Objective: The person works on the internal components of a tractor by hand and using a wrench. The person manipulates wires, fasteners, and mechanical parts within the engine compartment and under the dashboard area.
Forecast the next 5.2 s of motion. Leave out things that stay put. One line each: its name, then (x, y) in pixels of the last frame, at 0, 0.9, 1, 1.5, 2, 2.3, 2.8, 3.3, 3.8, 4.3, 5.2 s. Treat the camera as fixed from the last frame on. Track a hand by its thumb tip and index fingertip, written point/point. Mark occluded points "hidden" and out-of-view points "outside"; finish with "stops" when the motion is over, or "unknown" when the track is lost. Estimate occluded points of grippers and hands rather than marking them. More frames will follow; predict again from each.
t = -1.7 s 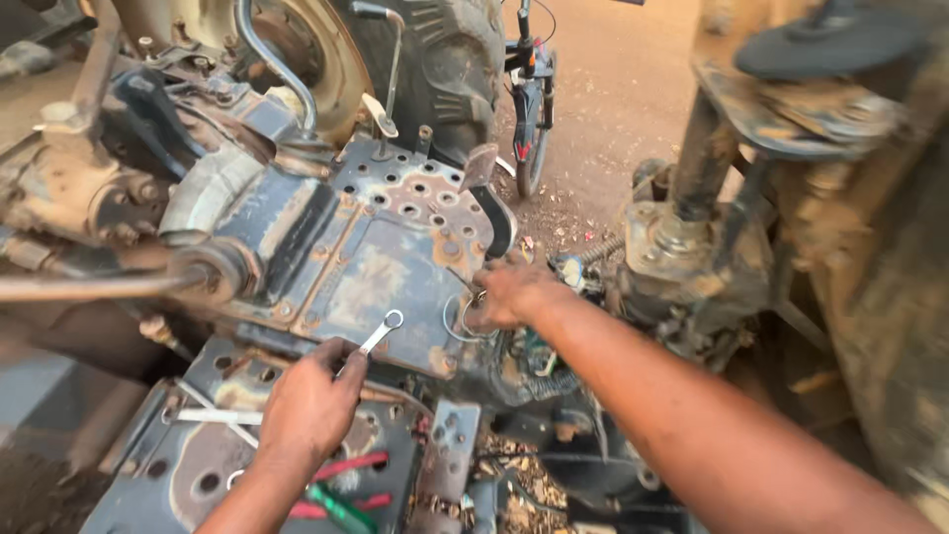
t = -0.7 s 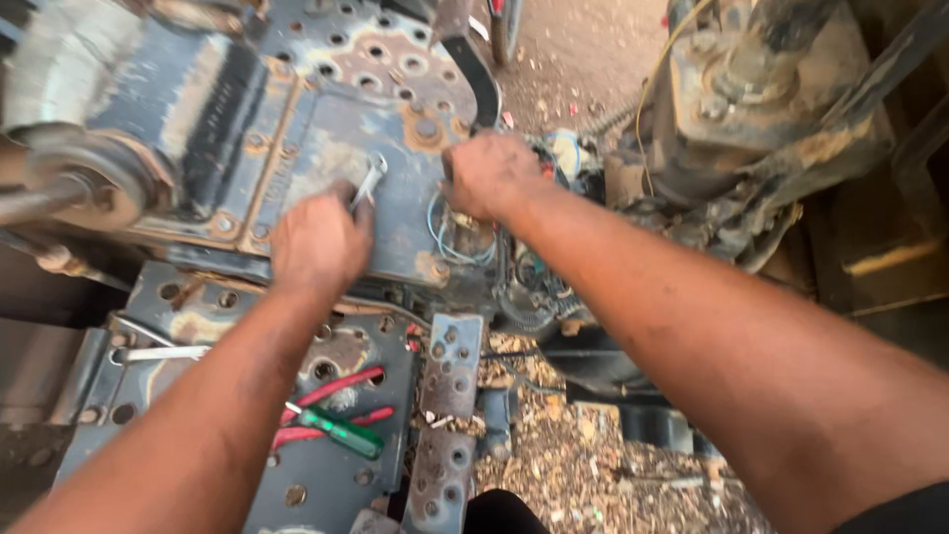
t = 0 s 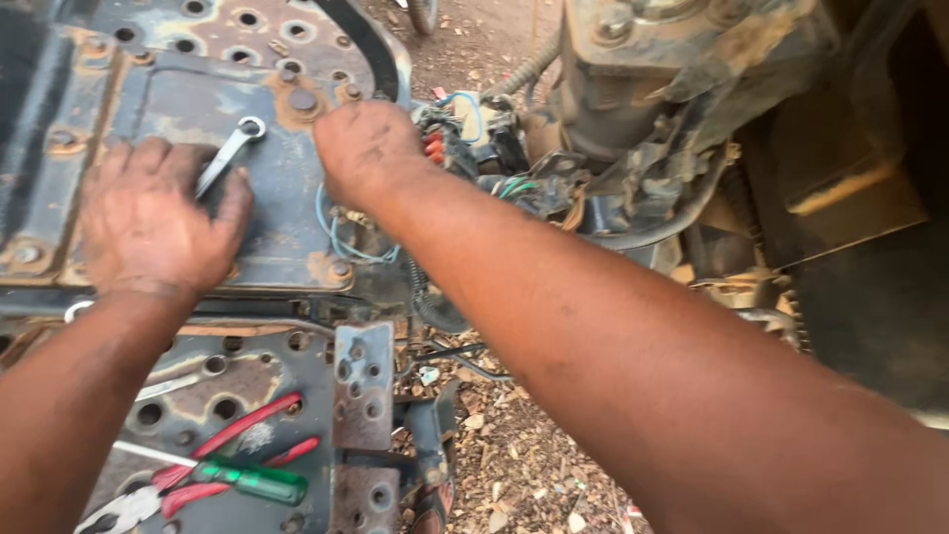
silver ring wrench: (212, 174) (219, 165) (213, 159) (215, 159) (210, 159) (210, 149) (209, 140) (209, 136) (211, 144) (218, 139) (151, 252)
wiring harness with fuse box: (449, 151) (456, 155) (455, 152) (457, 154) (477, 129) (451, 171) (426, 149) (457, 120) stops
left hand: (240, 180)/(208, 168) (239, 176)/(208, 160) (236, 175)/(209, 151) (234, 177)/(207, 153) (236, 176)/(206, 153) (234, 174)/(199, 147) (240, 172)/(195, 142) (237, 166)/(203, 144) (235, 170)/(203, 133) (237, 171)/(206, 147) (290, 180)/(282, 148)
right hand: (348, 168)/(350, 152) (344, 169)/(350, 153) (342, 172)/(353, 162) (338, 172)/(359, 164) outside/(455, 3) outside (306, 238)/(337, 210) outside outside (171, 186)/(207, 224) (341, 177)/(366, 151)

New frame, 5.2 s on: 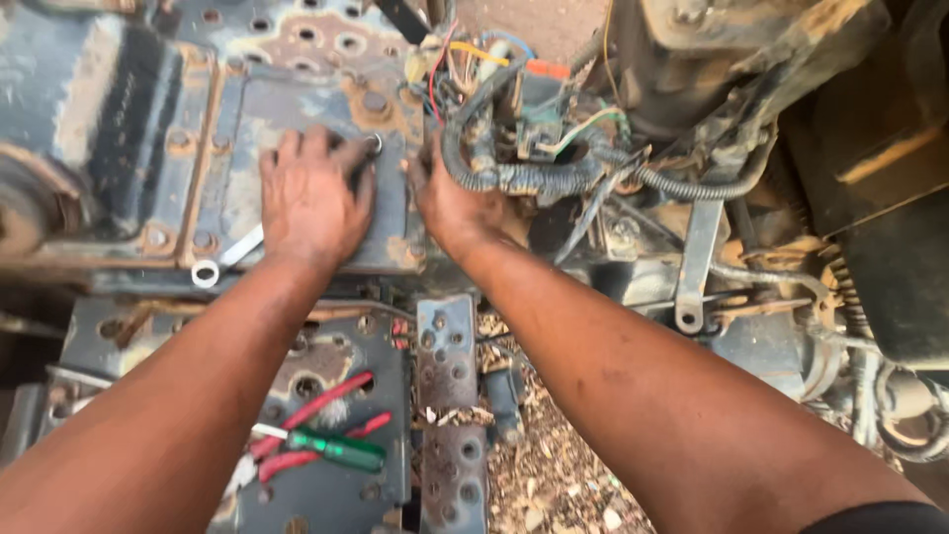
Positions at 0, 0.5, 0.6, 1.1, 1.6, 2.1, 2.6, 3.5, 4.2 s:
left hand: (369, 171)/(360, 143) (386, 190)/(387, 156) (387, 188)/(386, 155) (383, 189)/(384, 153) (381, 182)/(382, 151) (382, 185)/(382, 150) (380, 179)/(375, 142) (380, 185)/(385, 148) (382, 178)/(383, 143)
right hand: (405, 170)/(425, 146) (399, 170)/(419, 141) (396, 161)/(416, 127) (401, 166)/(403, 143) (399, 162)/(414, 139) (403, 164)/(401, 149) (399, 156)/(411, 131) (408, 170)/(415, 153) (406, 160)/(414, 144)

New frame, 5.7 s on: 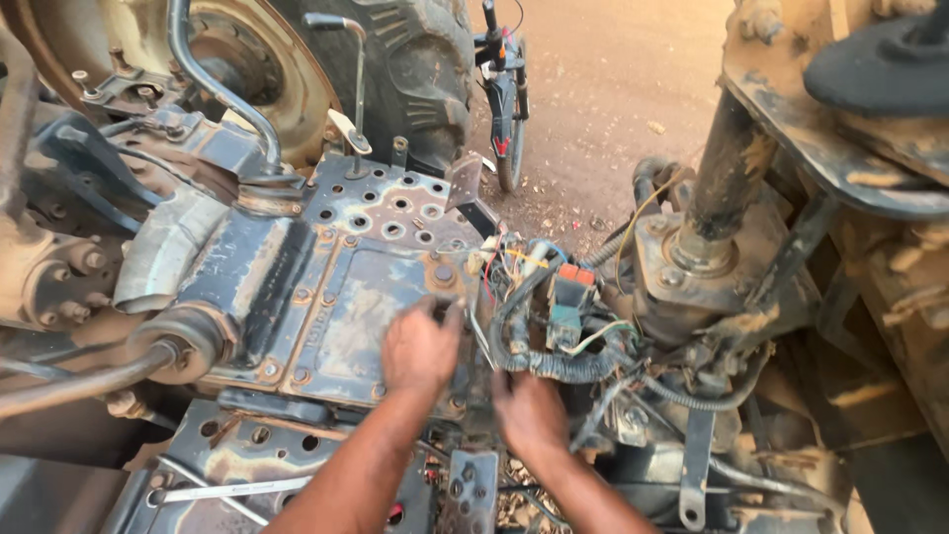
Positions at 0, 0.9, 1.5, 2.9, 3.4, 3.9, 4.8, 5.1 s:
silver ring wrench: (483, 344) (490, 362) (492, 329) (482, 357) (487, 331) (488, 349) (481, 329) (494, 351)
left hand: (455, 309)/(444, 310) (474, 319)/(469, 307) (474, 317)/(468, 300) (474, 321)/(467, 307) (468, 322)/(467, 310) (470, 318)/(465, 308) stops
right hand: (495, 364)/(506, 360) (487, 361)/(479, 366) (505, 348)/(513, 330) (490, 356)/(479, 371) (507, 340)/(522, 317) (491, 357)/(485, 370) (507, 333)/(521, 336) (499, 362)/(500, 364)

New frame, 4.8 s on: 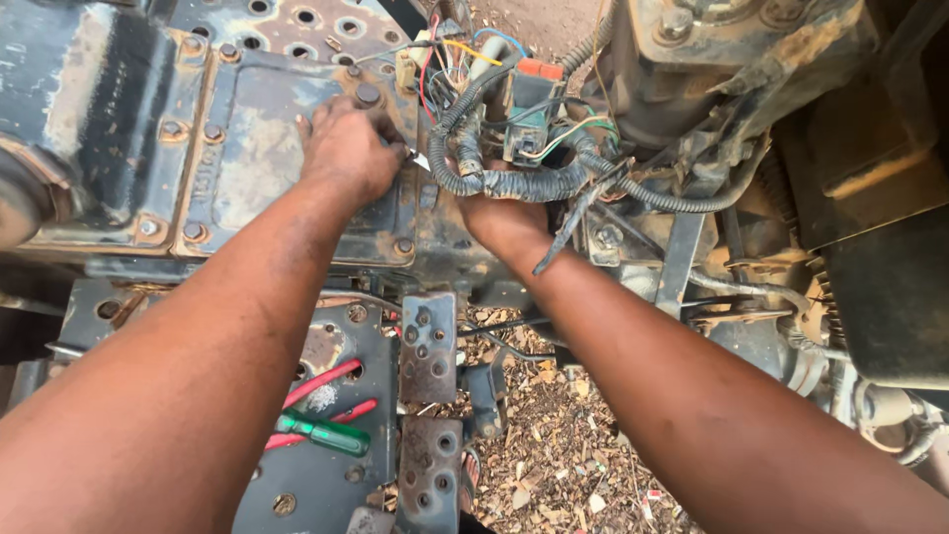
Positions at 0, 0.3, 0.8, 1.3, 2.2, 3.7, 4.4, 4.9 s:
silver ring wrench: (424, 165) (440, 189) (442, 210) (437, 175) (463, 223) (460, 220) (442, 232) (466, 230)
right hand: (456, 169)/(475, 177) (447, 199)/(448, 206) (450, 213)/(439, 235) (445, 194)/(478, 216) (481, 240)/(458, 237) (465, 225)/(450, 250) (451, 245)/(439, 252) (490, 236)/(477, 244)

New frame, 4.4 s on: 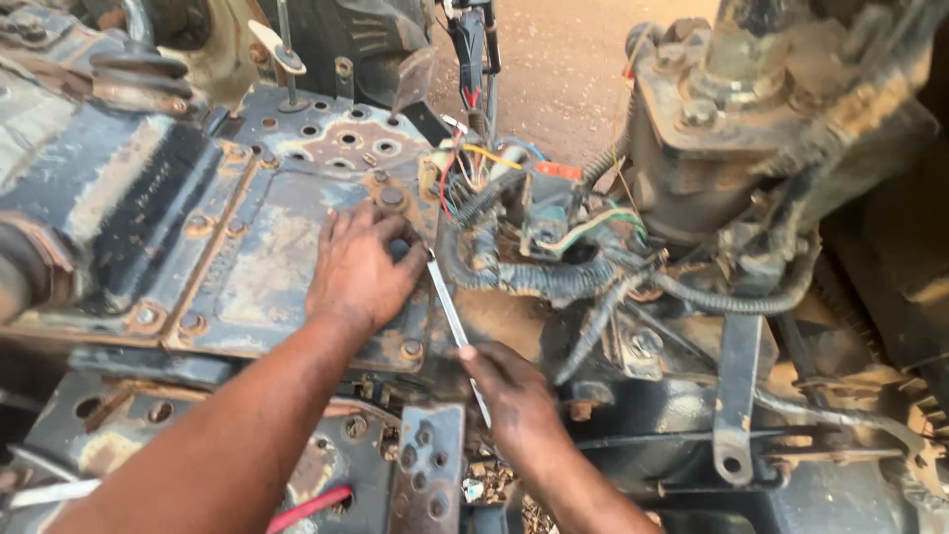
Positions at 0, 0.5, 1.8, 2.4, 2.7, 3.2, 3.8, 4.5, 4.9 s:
silver ring wrench: (458, 334) (485, 332) (499, 328) (467, 341) (458, 352) (453, 343) (463, 325) (505, 320) (497, 321)
right hand: (466, 349)/(455, 357) (511, 339)/(498, 348) (561, 374)/(547, 372) (499, 389)/(480, 402) (478, 325)/(437, 371) (468, 324)/(424, 367) (469, 329)/(456, 349) (581, 366)/(562, 368) (561, 367)/(546, 401)

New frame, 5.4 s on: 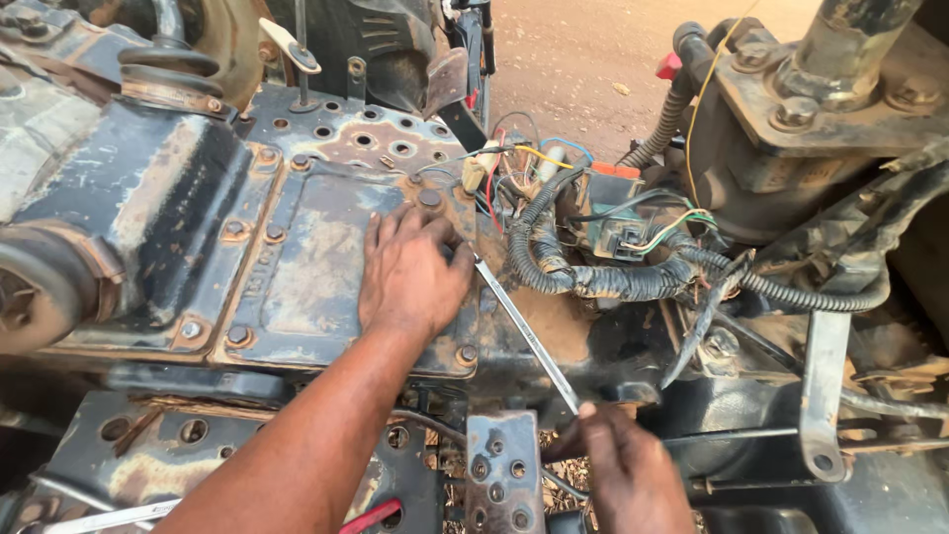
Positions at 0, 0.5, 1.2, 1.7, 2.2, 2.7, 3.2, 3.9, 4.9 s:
silver ring wrench: (534, 344) (544, 332) (530, 350) (533, 351) (525, 345) (516, 342) (530, 298) (486, 226) (488, 229)
left hand: (466, 252)/(452, 245) (470, 253)/(456, 244) (465, 256)/(452, 247) (462, 255)/(448, 244) (457, 250)/(444, 233) (465, 253)/(446, 221) (462, 239)/(451, 217) (488, 306)/(465, 297) (479, 358)/(481, 328)
right hand: (591, 406)/(571, 440) (619, 394)/(588, 408) (557, 377)/(535, 400) (530, 326)/(499, 356) (531, 326)/(502, 352) (510, 329)/(493, 344) (533, 317)/(532, 286) (492, 283)/(522, 260) (493, 280)/(518, 238)

